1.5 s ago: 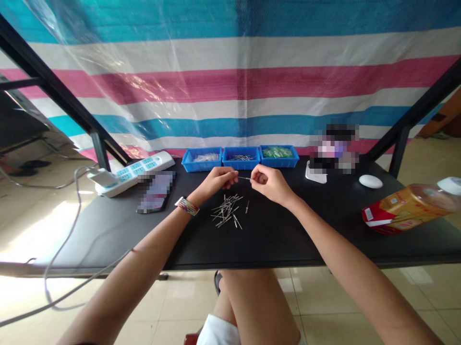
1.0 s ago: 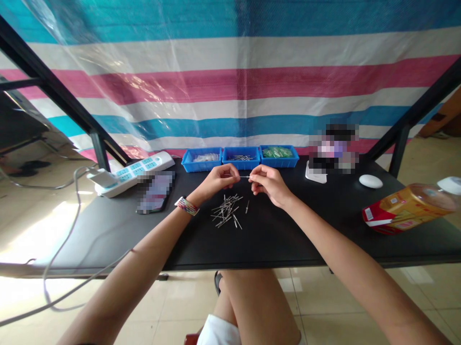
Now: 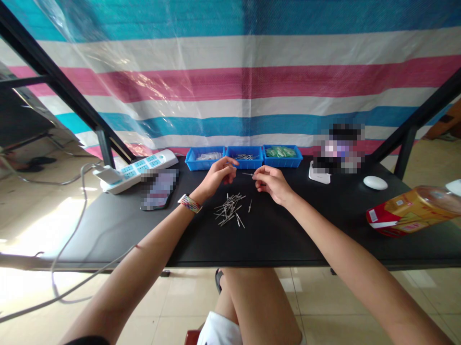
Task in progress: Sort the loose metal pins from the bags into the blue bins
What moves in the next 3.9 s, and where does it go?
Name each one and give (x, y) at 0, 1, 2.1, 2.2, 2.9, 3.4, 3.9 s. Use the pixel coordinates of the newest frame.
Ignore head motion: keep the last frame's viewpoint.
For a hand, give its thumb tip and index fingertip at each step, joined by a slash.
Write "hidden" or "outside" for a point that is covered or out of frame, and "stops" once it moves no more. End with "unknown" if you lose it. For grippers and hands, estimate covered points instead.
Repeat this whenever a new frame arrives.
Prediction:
thin metal pin: (250, 205) (257, 191) (249, 177) (247, 177) (247, 174) hidden hidden
left hand: (237, 170)/(238, 165) (235, 169)/(237, 168) (246, 176)/(241, 180) (245, 173)/(240, 182) (242, 173)/(238, 172) (233, 166)/(233, 165) (235, 168)/(235, 169)
right hand: (252, 176)/(257, 173) (263, 195)/(265, 193) (250, 178)/(257, 178) (249, 179)/(256, 179) (250, 174)/(256, 173) (245, 198)/(241, 197) (254, 200)/(252, 200)

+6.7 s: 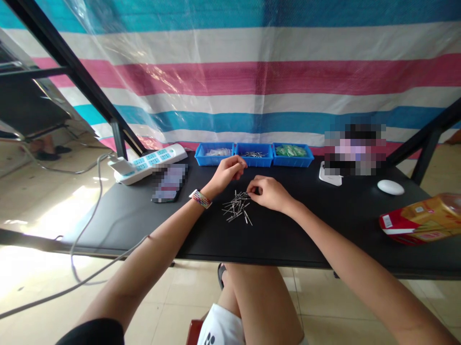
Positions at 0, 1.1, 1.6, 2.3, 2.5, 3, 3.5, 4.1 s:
thin metal pin: (246, 194) (257, 172) (257, 172) (255, 170) (257, 151) hidden hidden hidden
thin metal pin: hidden hidden hidden hidden hidden (245, 194) (252, 177) (255, 173)
left hand: (245, 166)/(244, 169) (254, 173)/(249, 177) (255, 175)/(248, 176) (249, 166)/(245, 169) (244, 163)/(241, 165) (246, 166)/(243, 168) (250, 168)/(245, 181) (255, 174)/(248, 175)
right hand: (251, 194)/(249, 196) (259, 172)/(264, 172) (259, 174)/(263, 173) (259, 171)/(263, 169) (264, 164)/(263, 158) (251, 193)/(246, 195) (254, 181)/(257, 178) (258, 172)/(260, 173)

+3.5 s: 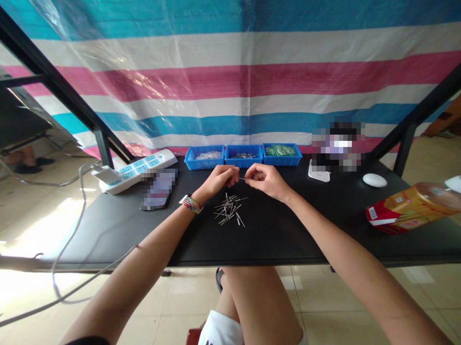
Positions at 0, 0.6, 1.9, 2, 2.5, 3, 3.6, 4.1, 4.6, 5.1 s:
thin metal pin: hidden hidden hidden hidden hidden (244, 189) (243, 173) (244, 173) (245, 172) hidden
left hand: (241, 170)/(236, 182) (245, 175)/(238, 176) (232, 163)/(228, 167) (231, 163)/(228, 166) (233, 164)/(230, 168) (238, 170)/(236, 174) (243, 172)/(236, 182) (242, 172)/(236, 175) (241, 172)/(235, 176) (234, 165)/(229, 174)
right hand: (245, 182)/(248, 180) (248, 173)/(251, 174) (254, 164)/(256, 158) (255, 165)/(254, 159) (239, 194)/(223, 198) (248, 189)/(245, 190) (247, 174)/(250, 174) (248, 173)/(252, 172) (249, 173)/(253, 172) (253, 166)/(251, 162)

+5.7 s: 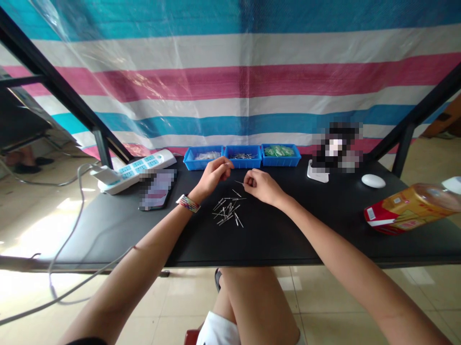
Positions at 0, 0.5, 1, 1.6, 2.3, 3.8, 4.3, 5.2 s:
thin metal pin: (240, 183) (241, 173) (242, 171) (243, 170) hidden hidden hidden hidden
thin metal pin: (237, 193) (237, 193) (237, 193) (237, 193) (235, 192) (244, 172) (243, 172) hidden
left hand: (233, 165)/(231, 171) (243, 174)/(234, 179) (241, 169)/(235, 177) (237, 171)/(236, 175) (233, 191)/(237, 190) (242, 174)/(236, 175) (240, 170)/(233, 178) (230, 172)/(230, 170)
right hand: (245, 186)/(246, 186) (242, 174)/(247, 174) (244, 174)/(248, 173) (247, 172)/(250, 171) (257, 167)/(255, 167) (248, 170)/(250, 171) (246, 174)/(250, 173) (252, 165)/(253, 159)

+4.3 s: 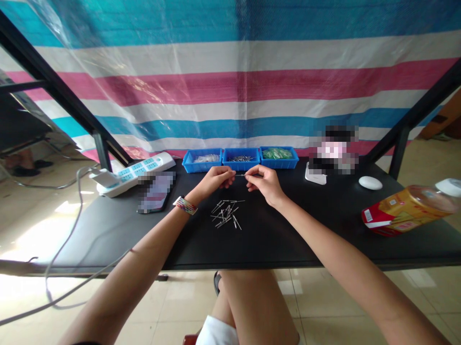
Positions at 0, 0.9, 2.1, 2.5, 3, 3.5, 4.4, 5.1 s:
left hand: (238, 172)/(232, 181) (229, 174)/(229, 173) (238, 174)/(231, 171) (235, 170)/(231, 176) (237, 171)/(232, 182) (238, 176)/(233, 177) (238, 177)/(233, 176) (230, 172)/(231, 171)
right hand: (245, 176)/(248, 176) (250, 168)/(251, 161) (241, 176)/(242, 176) (245, 173)/(248, 172) (244, 174)/(247, 174) (246, 175)/(249, 175) (244, 177)/(248, 176) (241, 199)/(235, 198)

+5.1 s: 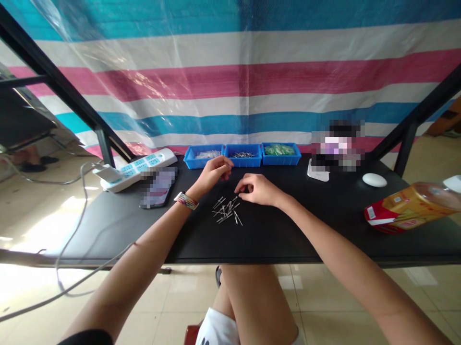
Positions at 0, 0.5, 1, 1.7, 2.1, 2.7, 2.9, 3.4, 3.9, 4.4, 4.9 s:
thin metal pin: (236, 197) (238, 194) (241, 172) (242, 171) (242, 171) hidden hidden hidden hidden hidden hidden
thin metal pin: hidden hidden hidden hidden hidden (236, 205) (236, 205) (236, 203) (243, 183) (243, 174) (240, 172)
left hand: (231, 169)/(231, 167) (232, 170)/(233, 170) (240, 171)/(236, 178) (238, 169)/(232, 177) (239, 173)/(234, 173) (228, 167)/(229, 163) (227, 165)/(228, 163) (231, 169)/(232, 167) (246, 185)/(242, 184) (242, 175)/(238, 174) (239, 168)/(233, 178)
right hand: (241, 195)/(236, 194) (242, 194)/(239, 194) (244, 173)/(247, 172) (245, 173)/(248, 171) (247, 173)/(250, 173) (251, 169)/(248, 169) (240, 199)/(236, 198) (242, 199)/(239, 202) (243, 181)/(246, 180) (243, 172)/(247, 174) (242, 174)/(248, 175)

